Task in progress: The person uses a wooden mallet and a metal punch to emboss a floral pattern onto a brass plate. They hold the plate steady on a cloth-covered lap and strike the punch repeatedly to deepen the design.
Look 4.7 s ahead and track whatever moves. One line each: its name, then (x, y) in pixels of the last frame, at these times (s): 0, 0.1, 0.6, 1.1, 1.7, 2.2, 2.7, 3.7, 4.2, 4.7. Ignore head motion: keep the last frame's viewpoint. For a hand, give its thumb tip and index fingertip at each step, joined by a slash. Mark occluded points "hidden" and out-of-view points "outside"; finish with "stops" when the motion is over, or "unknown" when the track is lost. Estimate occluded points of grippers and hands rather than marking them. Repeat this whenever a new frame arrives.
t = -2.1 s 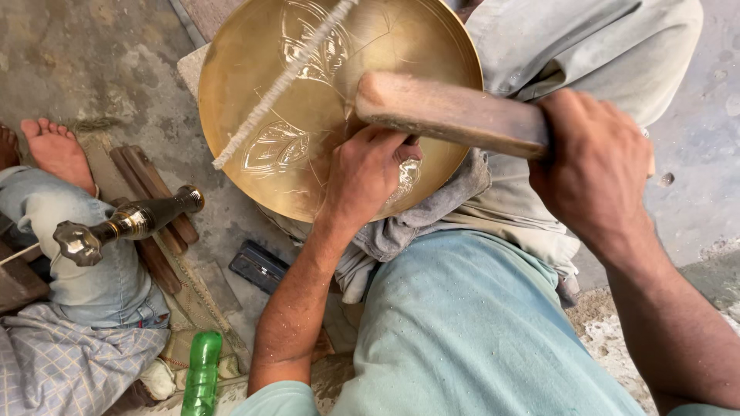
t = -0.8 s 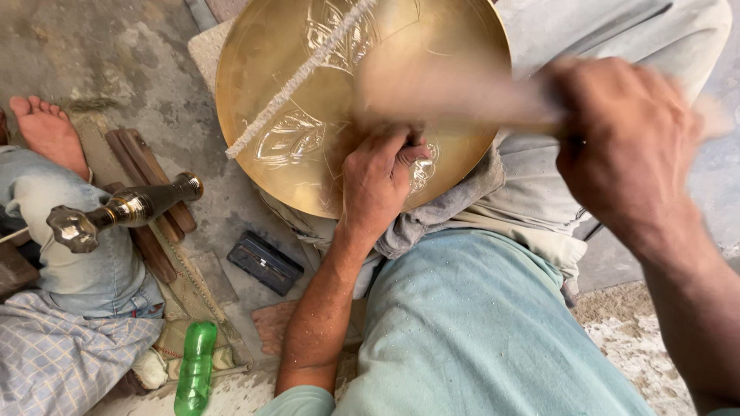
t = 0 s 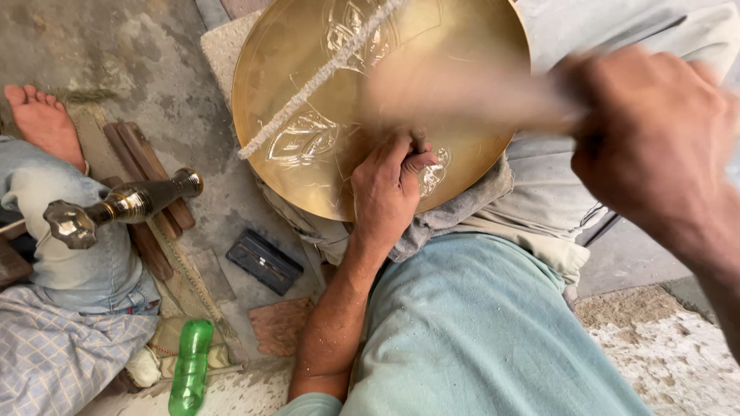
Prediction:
wooden mallet: (532, 102) (548, 95) (539, 116) (527, 78) (540, 113) (615, 49) (605, 35) (571, 106) (571, 125) (575, 141)
metal punch: (417, 141) (418, 142) (420, 144) (423, 146) (418, 150) (414, 152) (410, 155) (414, 162) (414, 164) (415, 170)
left hand: (436, 151)/(423, 142) (437, 152)/(423, 144) (432, 157)/(419, 143) (439, 154)/(423, 135) (437, 159)/(421, 139) (433, 163)/(414, 142) (430, 169)/(411, 148) (428, 176)/(415, 150) (429, 181)/(413, 156) (427, 188)/(415, 161)
right hand: (592, 115)/(571, 74) (585, 109)/(576, 57) (611, 127)/(581, 104) (601, 91)/(596, 65) (629, 117)/(601, 78) (619, 110)/(622, 90) (592, 105)/(628, 47) (600, 149)/(600, 101) (596, 170)/(588, 115) (590, 190)/(587, 139)

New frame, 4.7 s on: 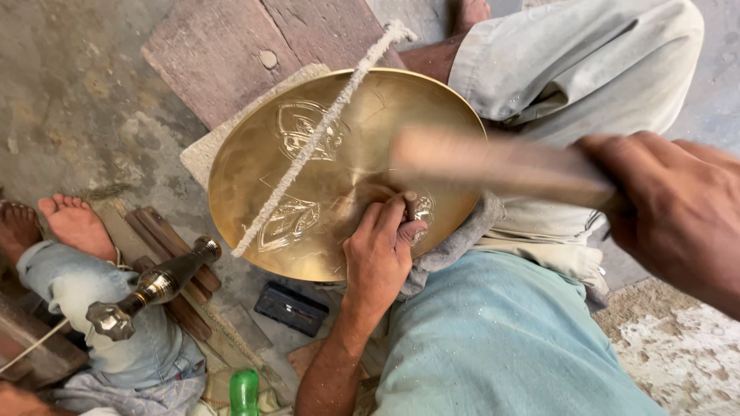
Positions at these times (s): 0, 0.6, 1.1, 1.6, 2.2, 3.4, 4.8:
wooden mallet: (549, 173) (544, 206) (687, 75) (683, 86) (685, 101) (526, 235) (526, 235)
metal punch: (409, 206) (353, 231) (304, 254) (329, 251) (277, 225) (280, 241) hidden
round brass plate: (348, 174) (348, 174) (348, 174) (356, 154) (334, 159) (342, 166) (344, 174)
left hand: (424, 220)/(408, 197) (427, 227)/(417, 205) (327, 242)/(310, 240) (342, 244)/(317, 236) (293, 213)/(267, 209) (297, 234)/(275, 230) (351, 265)/(341, 265)
right hand: (588, 196)/(574, 146) (598, 211)/(588, 183) (638, 140)/(694, 122) (607, 94)/(641, 80) (599, 97)/(627, 81) unknown

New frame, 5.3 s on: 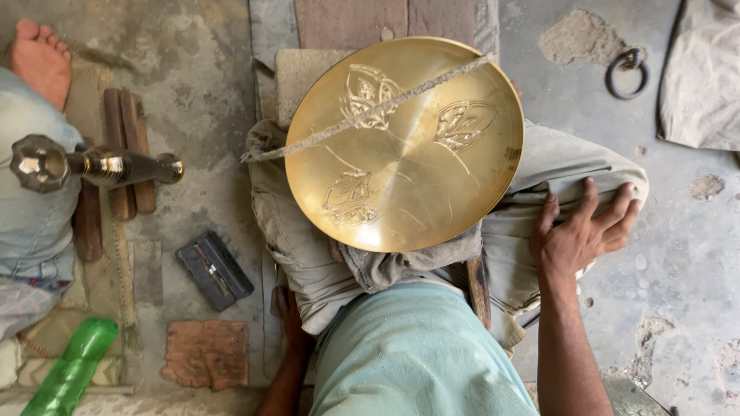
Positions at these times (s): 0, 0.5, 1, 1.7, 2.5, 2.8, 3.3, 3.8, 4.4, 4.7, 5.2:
wooden mallet: (478, 289) (478, 289) (478, 289) (498, 277) (625, 204) (620, 200) (612, 189) (610, 193) stops
metal punch: hidden hidden (245, 246) (291, 229) (272, 214) (282, 228) (280, 235) (270, 238) (277, 231) (285, 225) (305, 241)
left hand: (307, 282)/(293, 257) (257, 234)/(256, 228) (239, 231)/(230, 232) (315, 226)/(294, 219) (295, 207)/(271, 196) (306, 220)/(284, 214) (302, 227)/(275, 219) (291, 231)/(266, 222) (295, 223)/(273, 213) (305, 219)/(286, 208) (327, 238)/(312, 235)
right hand: (551, 183)/(595, 162) (547, 187)/(589, 169) (547, 210)/(573, 188) (484, 258)/(497, 227) (598, 224)/(621, 212) (595, 219)/(616, 206) (583, 213)/(606, 204) (580, 216)/(602, 205) (579, 220)/(600, 210) (577, 219)/(600, 213) (581, 224)/(603, 216)

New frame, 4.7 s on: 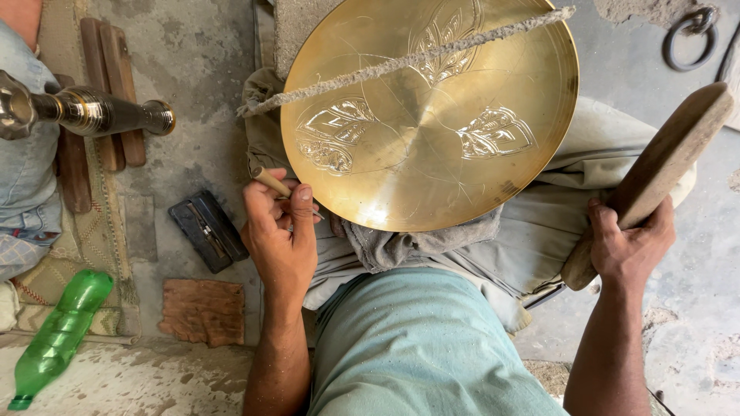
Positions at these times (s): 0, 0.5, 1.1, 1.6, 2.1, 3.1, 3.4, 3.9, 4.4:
wooden mallet: (650, 183) (651, 187) (647, 182) (693, 146) (605, 126) (606, 138) (628, 131) (659, 164) (607, 204)
metal punch: (283, 192) (305, 210) (367, 180) (435, 146) (433, 151) (442, 156) (448, 156) (462, 161) (481, 177)
left hand: (305, 187)/(285, 173) (329, 208)/(313, 204) (389, 190)/(370, 165) (453, 159)/(440, 128) (451, 159)/(440, 135) (454, 174)/(447, 147) (456, 177)/(450, 147) (456, 180)/(469, 146) (466, 191)/(487, 162)
right hand: (600, 205)/(626, 200) (603, 211)/(628, 204) (598, 208)/(624, 198) (634, 183)/(687, 157) (636, 140)/(635, 89) (646, 163)/(643, 111) (634, 174)/(654, 117) (633, 204)/(655, 164) (612, 245)/(633, 208)

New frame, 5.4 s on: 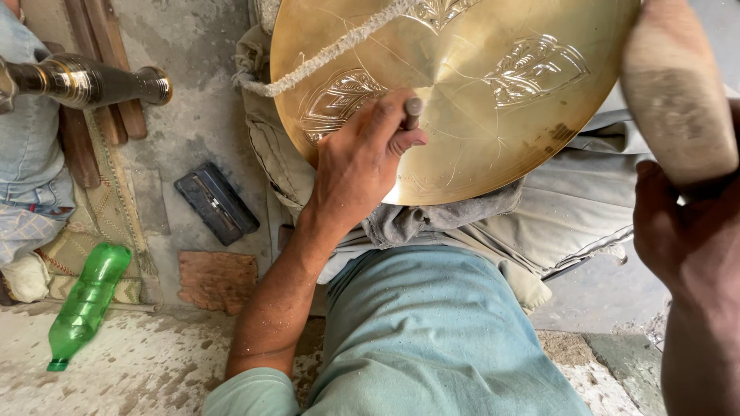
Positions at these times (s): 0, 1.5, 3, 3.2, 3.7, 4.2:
wooden mallet: (682, 116) (554, 92) (484, 108) (509, 133) (689, 89) (614, 116)
metal punch: (412, 114) (405, 122) hidden hidden (443, 131) (450, 142)
left hand: (427, 133)/(411, 94) (420, 132)/(404, 95) (403, 151)/(383, 150) (399, 155)/(377, 142) (465, 149)/(448, 127) (463, 154)/(453, 125)
right hand: (649, 171)/(682, 139) (640, 126)/(622, 48) (580, 112)/(522, 44) (607, 144)/(542, 66) (679, 134)/(692, 56) (666, 126)/(668, 61)

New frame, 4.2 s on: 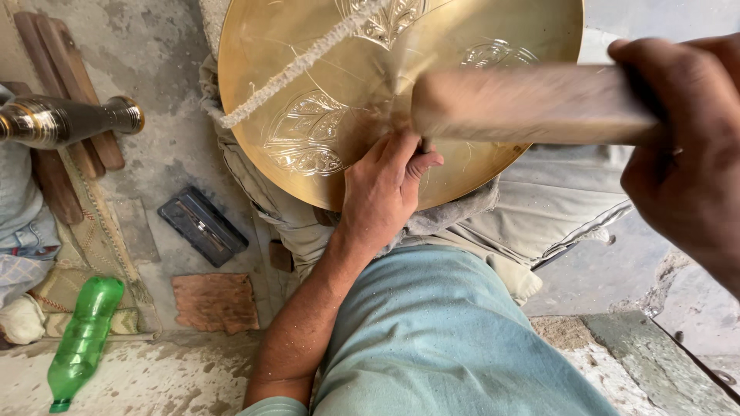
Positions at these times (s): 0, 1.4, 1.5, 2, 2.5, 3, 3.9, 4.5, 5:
wooden mallet: (578, 106) (566, 173) (636, 147) (637, 150) (596, 163) (545, 184) (588, 125) (506, 130) (490, 110)
metal punch: (425, 144) (460, 150) (464, 142) (464, 145) (464, 147) (428, 147) (357, 147) (379, 155) (373, 147)
left hand: (439, 155)/(426, 127) (445, 163)/(465, 133) (449, 164)/(466, 134) (445, 167)/(465, 133) (446, 171)/(462, 140) (438, 175)/(450, 144) (379, 155)/(358, 137) (394, 157)/(375, 130) (390, 151)/(369, 135)
right hand: (629, 111)/(623, 49) (596, 200)/(636, 143) (595, 205)/(633, 143) (592, 216)/(633, 156) (586, 229)/(617, 164) (581, 228)/(617, 161) (579, 194)/(623, 122) (585, 138)/(576, 64) (570, 108)/(539, 28)

